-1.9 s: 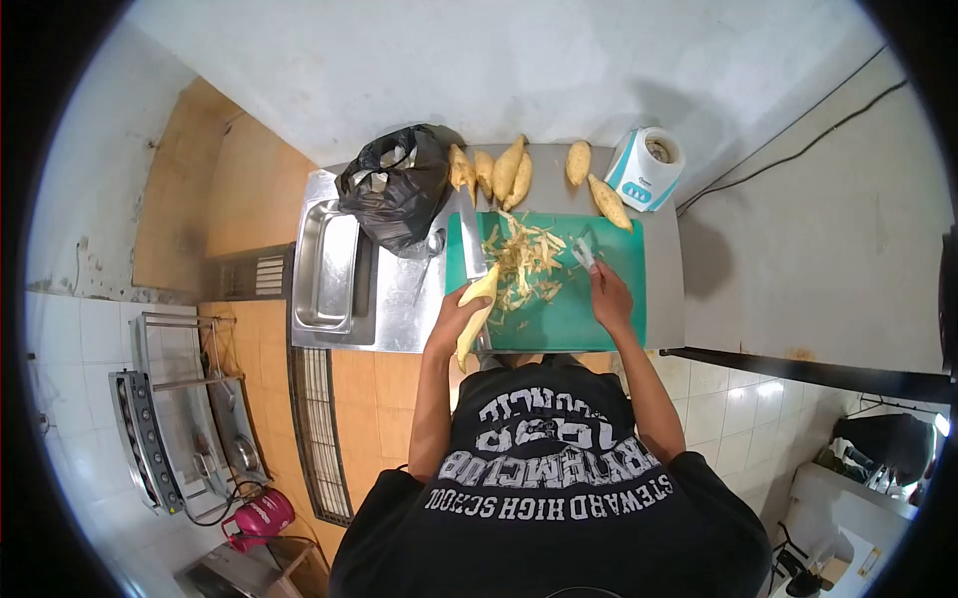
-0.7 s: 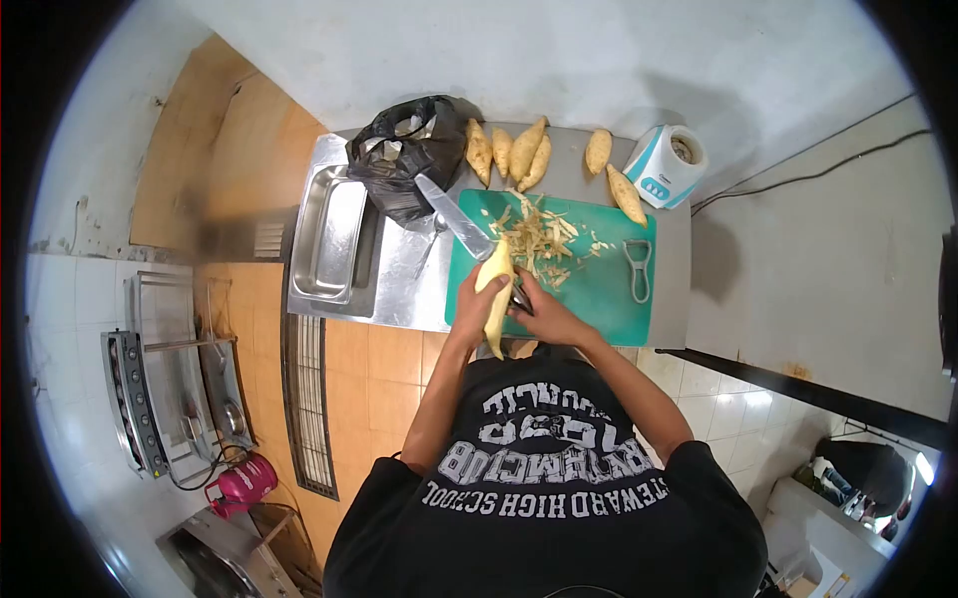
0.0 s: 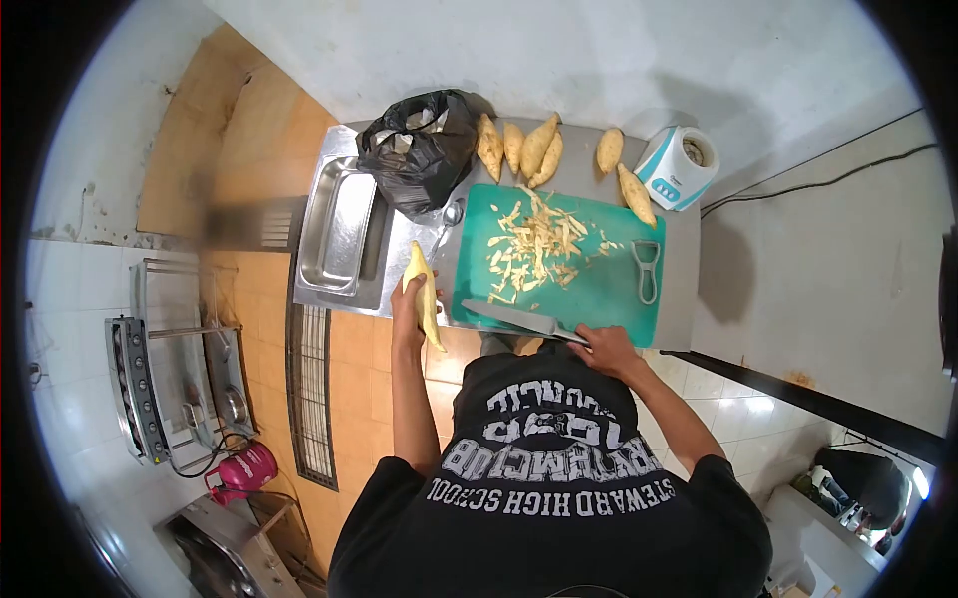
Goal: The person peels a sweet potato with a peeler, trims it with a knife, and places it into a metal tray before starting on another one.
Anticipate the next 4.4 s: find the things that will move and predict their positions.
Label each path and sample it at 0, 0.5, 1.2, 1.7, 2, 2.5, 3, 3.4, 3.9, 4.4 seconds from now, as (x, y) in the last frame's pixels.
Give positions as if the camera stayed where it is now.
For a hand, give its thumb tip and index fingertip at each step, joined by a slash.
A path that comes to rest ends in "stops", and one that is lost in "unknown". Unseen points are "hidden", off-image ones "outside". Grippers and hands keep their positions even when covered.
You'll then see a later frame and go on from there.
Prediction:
peeled sweet potato: (424, 292) (429, 284) (426, 284) (421, 283) (423, 283) (426, 287) (424, 286) (423, 285) (426, 285) (469, 323)
large kitchen knife: (531, 321) (558, 285) (563, 274) (530, 327) (545, 304) (532, 325) (527, 336) (532, 326) (535, 328) (556, 279)
left hand: (419, 271)/(422, 263) (427, 262)/(430, 255) (424, 264)/(428, 257) (418, 261)/(423, 256) (418, 263)/(424, 256) (421, 265)/(426, 258) (420, 265)/(425, 257) (420, 265)/(425, 258) (422, 264)/(427, 256) (483, 314)/(487, 304)
right hand: (569, 344)/(580, 332) (587, 310)/(601, 306) (597, 310)/(611, 309) (573, 340)/(587, 331) (584, 328)/(598, 321) (574, 339)/(587, 331) (573, 347)/(585, 338) (575, 339)/(587, 331) (574, 341)/(587, 332) (586, 310)/(599, 311)

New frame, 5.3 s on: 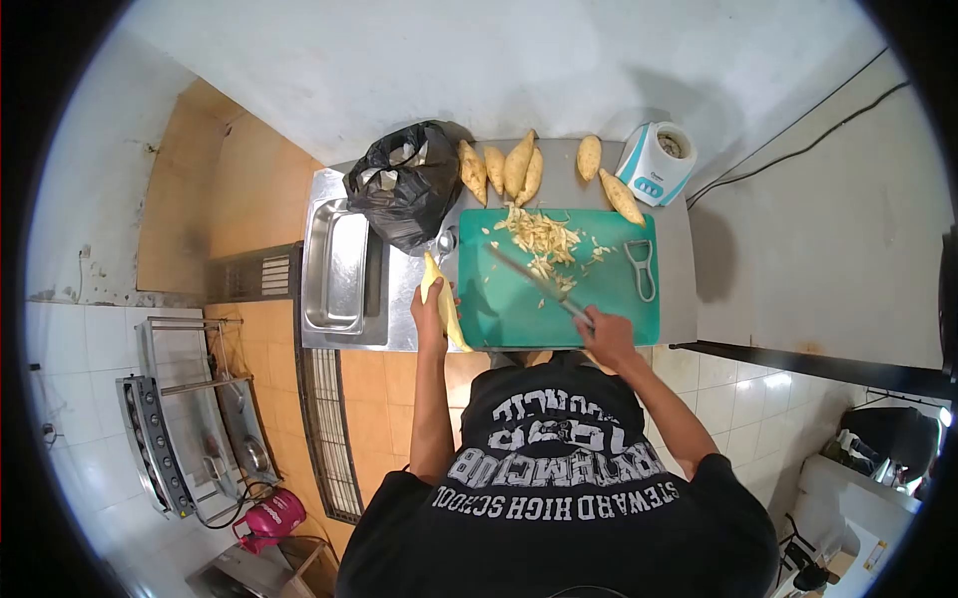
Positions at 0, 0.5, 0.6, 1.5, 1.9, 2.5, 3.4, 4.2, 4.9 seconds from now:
peeled sweet potato: (442, 299) (455, 292) (454, 292) (429, 308) (490, 295) (532, 239) (499, 300) (519, 281) (463, 286)
large kitchen knife: (542, 284) (574, 323) (587, 324) (558, 272) (584, 297) (621, 270) (577, 261) (613, 259) (621, 260)
pile of sweet potato peels: (542, 241) (542, 243) (542, 243) (547, 233) (546, 234) (561, 235) (547, 229) stops
left hand: (439, 276)/(440, 275) (460, 271)/(457, 271) (458, 271)/(455, 271) (421, 284)/(421, 285) (502, 276)/(485, 275) (548, 244)/(525, 222) (546, 240)/(507, 211) (527, 286)/(516, 251) (520, 266)/(507, 237)
right hand: (575, 318)/(587, 315) (610, 343)/(621, 335) (623, 340)/(635, 333) (583, 302)/(595, 301) (615, 323)/(626, 320) (618, 317)/(623, 300) (571, 314)/(583, 288) (612, 307)/(623, 283) (615, 314)/(632, 287)

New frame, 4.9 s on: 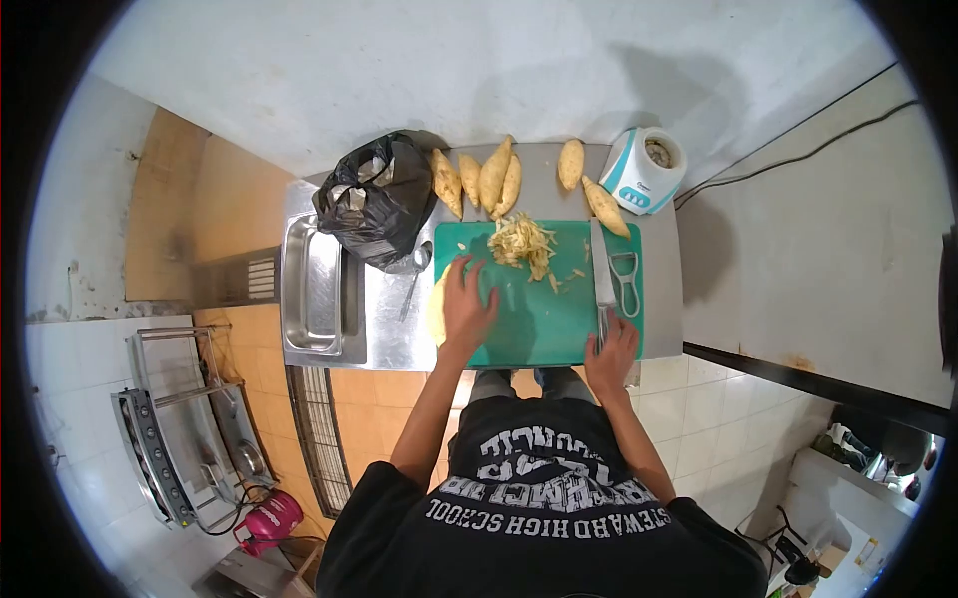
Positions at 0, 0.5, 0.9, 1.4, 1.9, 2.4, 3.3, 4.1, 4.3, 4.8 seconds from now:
pile of sweet potato peels: (522, 244) (523, 237) (522, 264) (521, 243) (533, 270) (520, 260) (540, 211) stops
left hand: (496, 287)/(481, 257) (528, 265)/(508, 232) (533, 277)/(514, 242) (518, 241)/(511, 219) (523, 258)/(516, 232) (467, 249)/(465, 217) (544, 249)/(518, 224) (537, 302)/(509, 272) (551, 269)/(536, 232) (549, 329)/(548, 294)
right hand: (596, 332)/(614, 306) (527, 257)/(541, 224) (524, 266)/(519, 238) (519, 242)/(533, 214) (539, 279)/(552, 252) (514, 283)/(516, 254) (535, 218)/(526, 212) (525, 261)/(513, 231) (549, 283)/(565, 251) (555, 269)/(579, 241)

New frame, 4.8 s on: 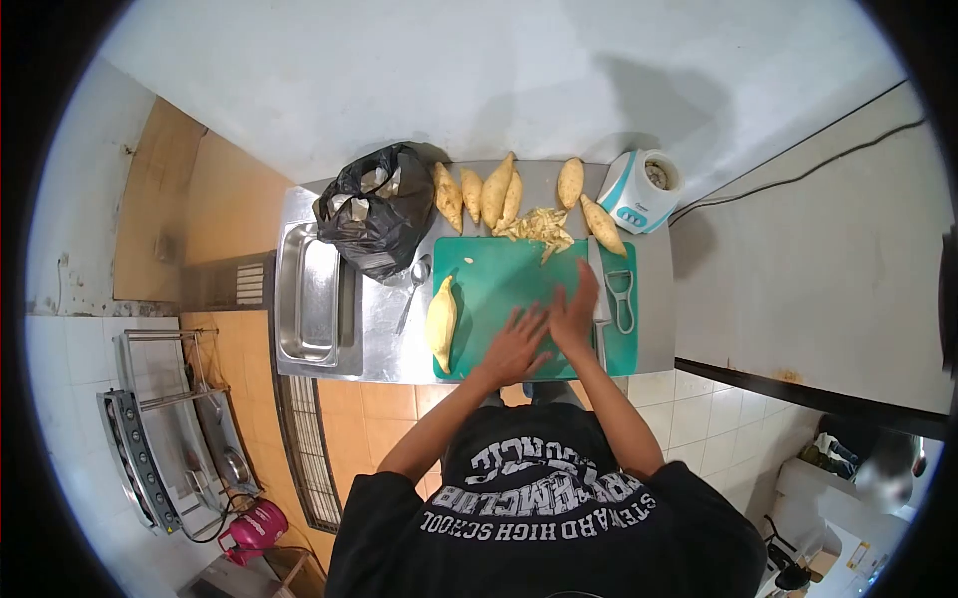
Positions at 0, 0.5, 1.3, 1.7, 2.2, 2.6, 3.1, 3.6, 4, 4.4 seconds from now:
large kitchen knife: (599, 296) (596, 308) (559, 308) (567, 352) (561, 292) (526, 276) (549, 303) (586, 273) (581, 350) (624, 267)
left hand: (547, 344)/(546, 310) (558, 297)/(552, 259) (492, 315)/(473, 287) (493, 323)/(478, 297) (498, 341)/(479, 317) (459, 326)/(439, 297) (455, 325)/(440, 295) (459, 324)/(441, 294) (459, 323)/(439, 294) (541, 333)/(554, 311)
right hand: (555, 286)/(579, 259) (583, 346)/(601, 317) (571, 345)/(576, 320) (611, 357)/(592, 341) (598, 314)/(578, 296) (560, 310)/(543, 290) (578, 333)/(564, 315) (616, 304)/(598, 284) (628, 351)/(604, 342) (649, 317)/(643, 295)

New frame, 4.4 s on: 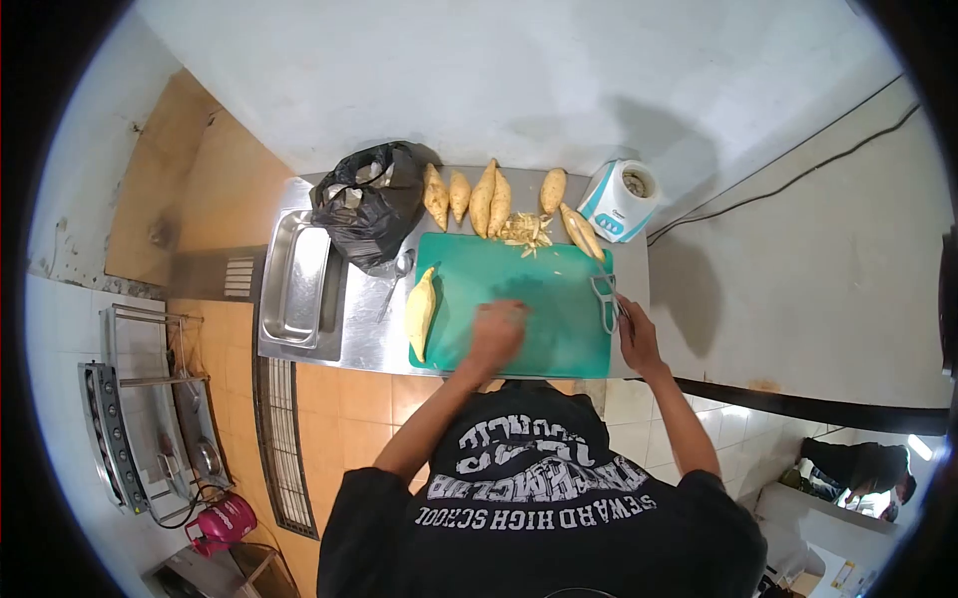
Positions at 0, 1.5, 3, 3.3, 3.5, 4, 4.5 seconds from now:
large kitchen knife: (596, 263) (569, 273) (574, 310) (593, 272) (587, 297) (563, 303) (566, 278)
white Y-shaped peeler: (606, 300) (458, 330) (478, 290) (484, 282) stops
left hand: (516, 329)/(529, 307) (454, 376)/(484, 356) (467, 335)/(498, 319) (494, 330)/(510, 308) (537, 309)/(541, 275) (504, 274)/(511, 260) (439, 331)/(410, 302)
right hand: (621, 316)/(616, 293) (603, 308)/(591, 287) (614, 332)/(598, 317) (625, 312)/(614, 290) (621, 334)/(610, 311) (595, 331)/(586, 313) (596, 311)/(584, 292)

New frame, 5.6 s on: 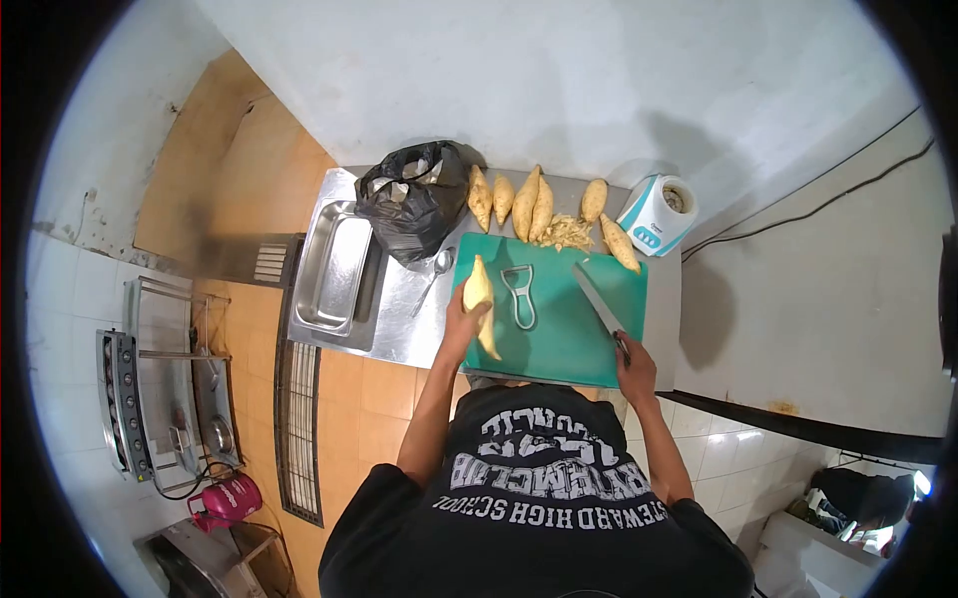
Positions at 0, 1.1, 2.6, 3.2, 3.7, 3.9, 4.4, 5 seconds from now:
peeled sweet potato: (481, 303) (550, 306) (557, 305) (528, 306) (524, 283) (529, 299) (542, 311) (550, 313)
large kitchen knife: (602, 309) (592, 301) (580, 291) (586, 303) (577, 258) (592, 251) (584, 277) (585, 309)
left hand: (485, 299)/(465, 270) (550, 318)/(560, 285) (566, 310)/(565, 287) (537, 276)/(544, 280) (512, 269)/(510, 260) (522, 302)/(518, 276) (548, 321)/(547, 290) (555, 322)/(552, 300)
right hand: (621, 347)/(620, 329) (597, 334)/(598, 342) (580, 322)/(587, 328) (589, 346)/(593, 351) (555, 313)/(573, 307) (570, 305)/(588, 299) (571, 298)/(587, 295) (596, 348)/(603, 349)

